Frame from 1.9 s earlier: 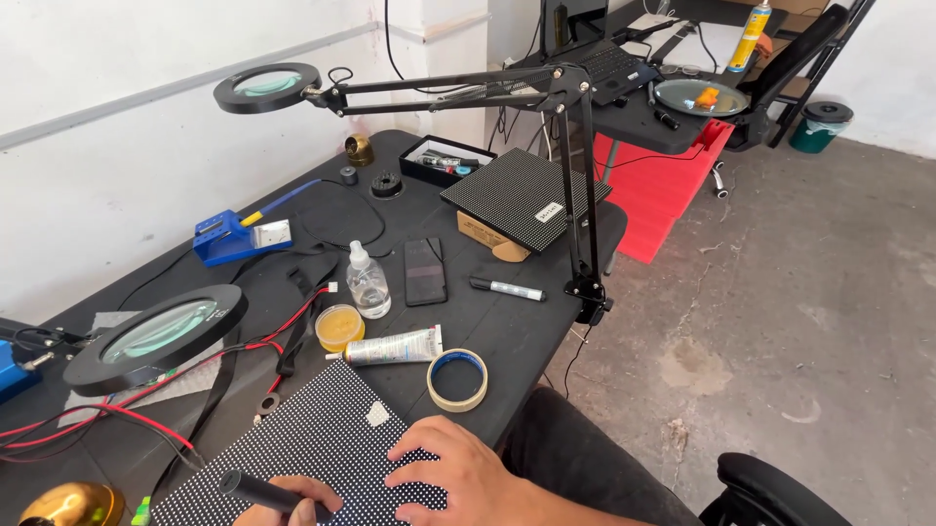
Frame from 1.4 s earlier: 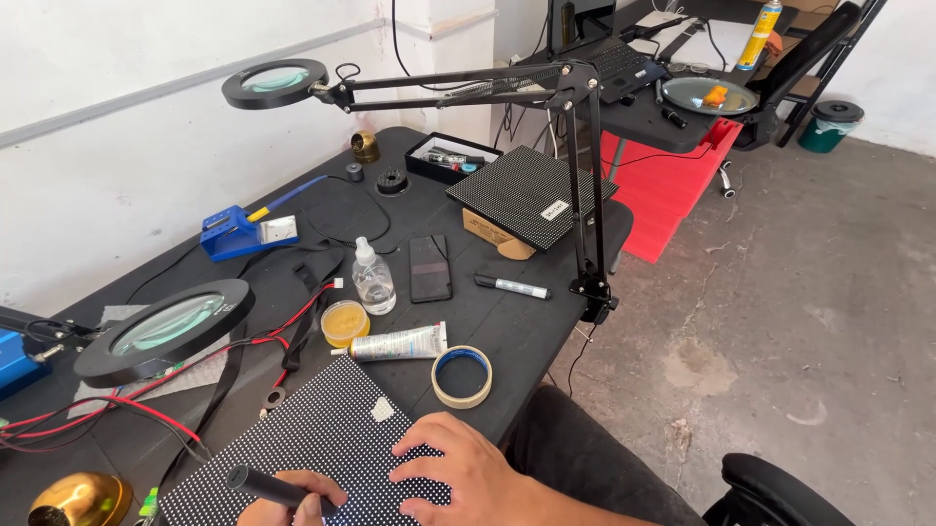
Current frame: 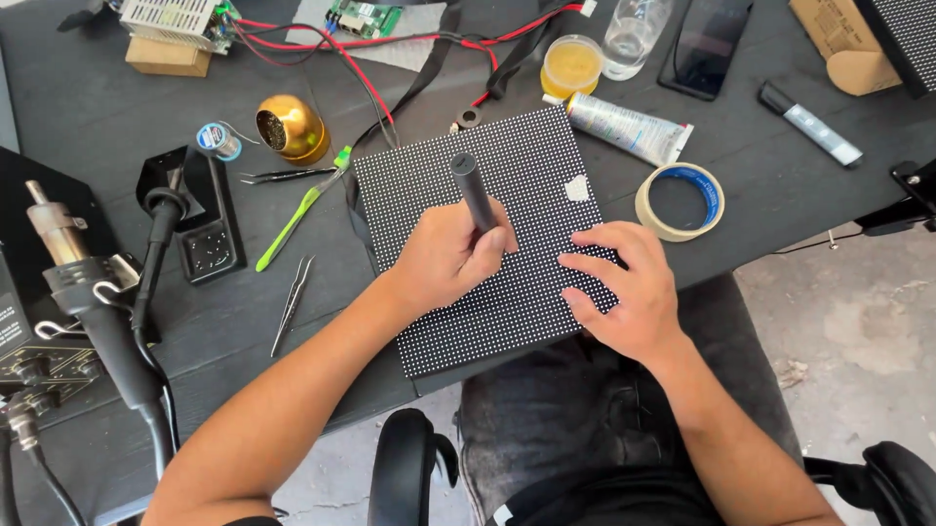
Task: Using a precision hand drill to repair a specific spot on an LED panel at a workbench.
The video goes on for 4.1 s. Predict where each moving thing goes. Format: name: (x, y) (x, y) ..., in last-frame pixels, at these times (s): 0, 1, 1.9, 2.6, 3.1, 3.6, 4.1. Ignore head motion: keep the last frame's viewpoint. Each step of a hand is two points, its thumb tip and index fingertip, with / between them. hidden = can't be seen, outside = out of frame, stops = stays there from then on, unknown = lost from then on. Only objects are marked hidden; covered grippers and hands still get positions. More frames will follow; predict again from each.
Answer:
dark gray pen-style drill: (475, 196) (492, 213) (512, 242) (511, 235) (511, 236) (509, 234) (507, 241)
left hand: (507, 224)/(512, 241) (521, 246)/(529, 262) (530, 265)/(516, 274) (530, 262)/(513, 271) (530, 260)/(516, 271) (527, 263)/(520, 269) (525, 267)/(526, 270)

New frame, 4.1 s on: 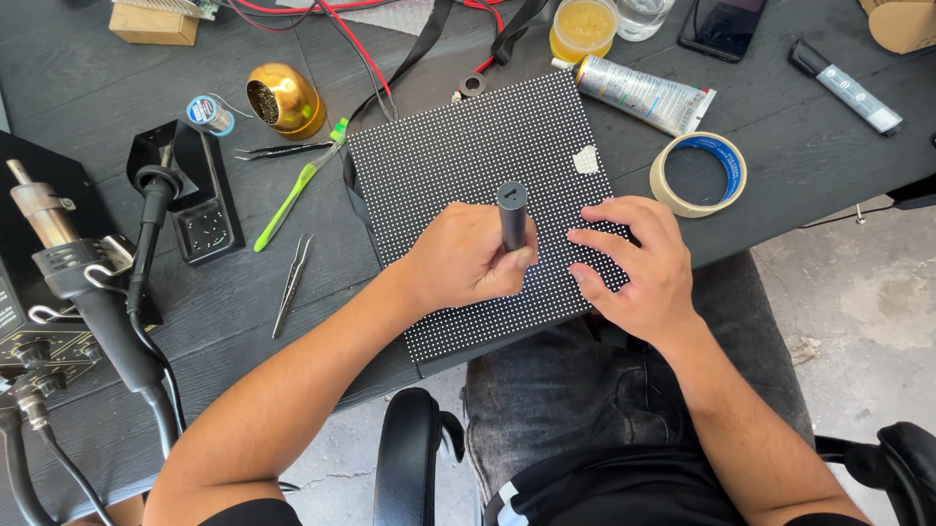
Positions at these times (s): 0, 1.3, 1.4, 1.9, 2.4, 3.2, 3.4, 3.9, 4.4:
dark gray pen-style drill: (513, 218) (523, 202) (523, 201) (533, 213) (528, 207) (524, 213) stops
left hand: (532, 245)/(533, 248) (549, 231)/(553, 237) stops
right hand: (574, 264)/(569, 234) (562, 299)/(567, 247) stops

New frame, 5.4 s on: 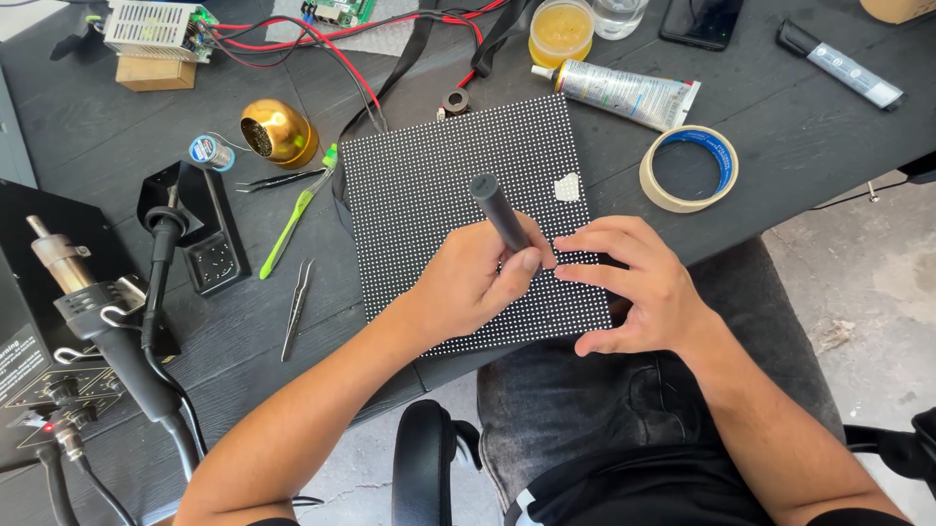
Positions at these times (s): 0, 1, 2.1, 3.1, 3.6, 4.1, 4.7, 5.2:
dark gray pen-style drill: (502, 216) (507, 224) (527, 243) (522, 242) (522, 236) (529, 236) stops
left hand: (534, 247)/(549, 252) (537, 251)/(546, 255) (550, 262)/(559, 257) (548, 262)/(557, 257) (550, 259)/(559, 255) (555, 259)/(561, 256) (559, 264)/(572, 263) (558, 266)/(570, 271)
right hand: (565, 358)/(554, 272) (560, 351)/(557, 274) (576, 317)/(558, 274) (577, 314)/(559, 271) (588, 288)/(574, 247) (607, 294)/(580, 251) (589, 284)/(577, 265) (587, 277)/(577, 269)

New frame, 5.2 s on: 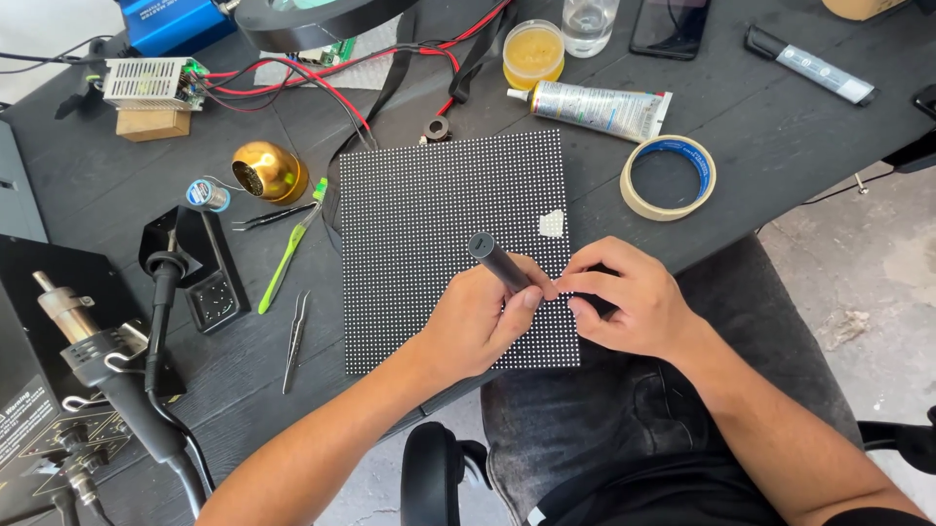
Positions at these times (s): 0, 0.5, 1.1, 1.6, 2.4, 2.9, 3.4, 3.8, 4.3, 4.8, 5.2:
dark gray pen-style drill: (503, 266) (509, 276) (519, 295) (514, 292) (507, 289) (508, 288) (508, 291) stops
left hand: (533, 287)/(547, 290) (537, 293)/(548, 288) (542, 306)/(551, 298) (540, 304)/(551, 299) (538, 302)/(551, 299) (537, 302)/(548, 298) (538, 303)/(550, 299) (538, 305)/(549, 300) (549, 306)/(563, 298) stops
right hand: (567, 294)/(558, 286) (567, 289)/(559, 290) (592, 271)/(565, 277) (596, 262)/(571, 270) (583, 264)/(569, 270) (581, 268)/(565, 271) (580, 269)/(565, 273) (579, 270)/(564, 275) (570, 285)/(559, 286) stops

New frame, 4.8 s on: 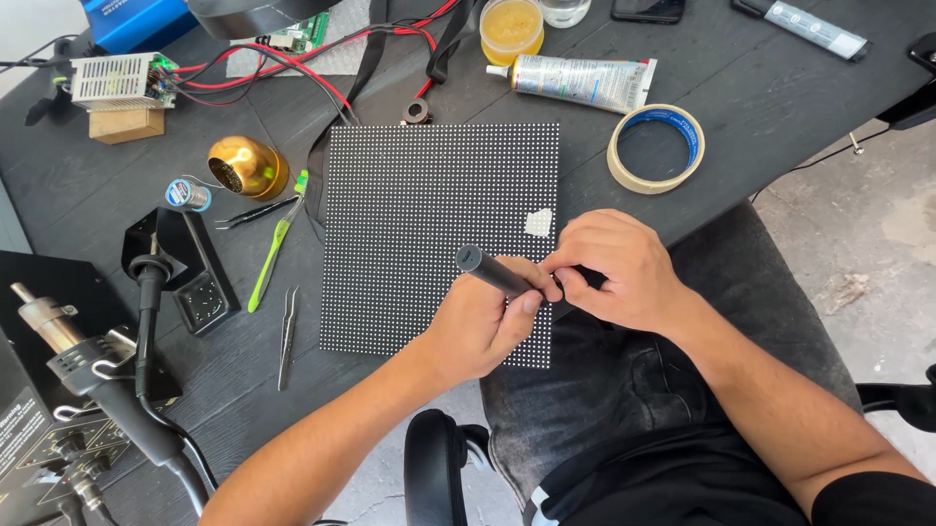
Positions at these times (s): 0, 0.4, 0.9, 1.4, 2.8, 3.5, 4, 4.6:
dark gray pen-style drill: (500, 276) (500, 275) (518, 295) (520, 294) (513, 294) (511, 296) (508, 296) (443, 244)
left hand: (532, 291)/(546, 283) (534, 289)/(548, 285) (544, 305)/(552, 299) (545, 307)/(550, 304) (543, 305)/(551, 300) (543, 307)/(549, 300) (539, 311)/(545, 303) (481, 261)/(506, 270)
right hand: (557, 263)/(545, 267) (556, 264)/(545, 267) (556, 264)/(546, 267) (554, 268)/(547, 269) (556, 264)/(548, 269) (554, 264)/(546, 268) (556, 264)/(547, 267) (562, 246)/(552, 249)

